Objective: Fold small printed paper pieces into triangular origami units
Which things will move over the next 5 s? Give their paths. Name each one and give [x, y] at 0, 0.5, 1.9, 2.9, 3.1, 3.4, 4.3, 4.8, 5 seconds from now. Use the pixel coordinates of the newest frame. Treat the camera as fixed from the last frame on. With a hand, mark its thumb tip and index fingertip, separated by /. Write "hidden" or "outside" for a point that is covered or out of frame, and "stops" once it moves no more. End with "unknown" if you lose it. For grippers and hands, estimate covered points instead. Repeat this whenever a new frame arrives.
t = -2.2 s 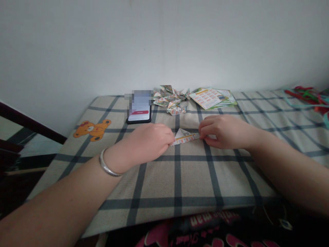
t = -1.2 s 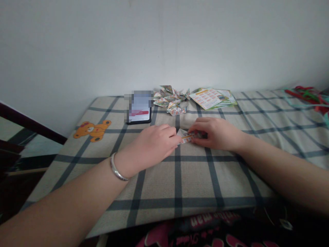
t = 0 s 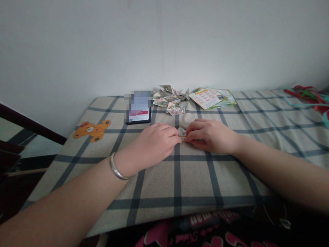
left hand: [174, 144]/[178, 144] [168, 141]/[172, 144] [171, 139]/[176, 137] [177, 137]/[177, 133] [181, 138]/[178, 129] [181, 142]/[181, 132] [178, 138]/[186, 123] [176, 133]/[176, 131] [177, 132]/[176, 130]
right hand: [191, 142]/[185, 143] [192, 140]/[186, 136] [187, 139]/[187, 136] [188, 136]/[188, 136] [187, 138]/[188, 137] [186, 139]/[187, 138] [186, 133]/[185, 129] [189, 132]/[192, 131] [190, 130]/[193, 130]

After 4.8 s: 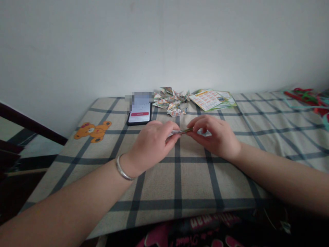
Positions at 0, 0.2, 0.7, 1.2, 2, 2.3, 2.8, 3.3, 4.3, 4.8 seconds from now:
left hand: [177, 135]/[177, 133] [178, 135]/[177, 132] [179, 135]/[179, 134] [179, 136]/[181, 133] [181, 137]/[179, 139] [180, 136]/[178, 138] [180, 138]/[179, 140] [180, 136]/[178, 138] [175, 134]/[181, 128] [177, 136]/[179, 133]
right hand: [190, 134]/[193, 134] [192, 132]/[194, 132] [191, 132]/[191, 130] [190, 133]/[189, 130] [188, 136]/[187, 136] [187, 136]/[188, 134] [187, 136]/[188, 138] [190, 134]/[191, 136] [192, 127]/[192, 126] [184, 141]/[180, 133]

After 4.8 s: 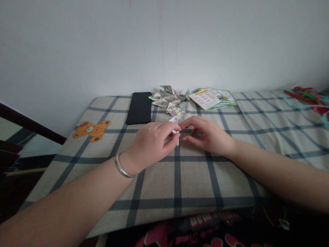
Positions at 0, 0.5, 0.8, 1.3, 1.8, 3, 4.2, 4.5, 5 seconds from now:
small folded printed paper: [175, 130] [177, 129] [176, 130] [177, 128] [178, 134] [181, 132] stops
left hand: [176, 134]/[179, 131] [177, 135]/[181, 133] [178, 134]/[179, 134] [172, 127]/[172, 126] [179, 136]/[179, 134] stops
right hand: [184, 140]/[180, 131] [182, 148]/[182, 131] [183, 143]/[183, 134] [191, 132]/[191, 132] [188, 133]/[192, 133] [187, 133]/[186, 133] stops

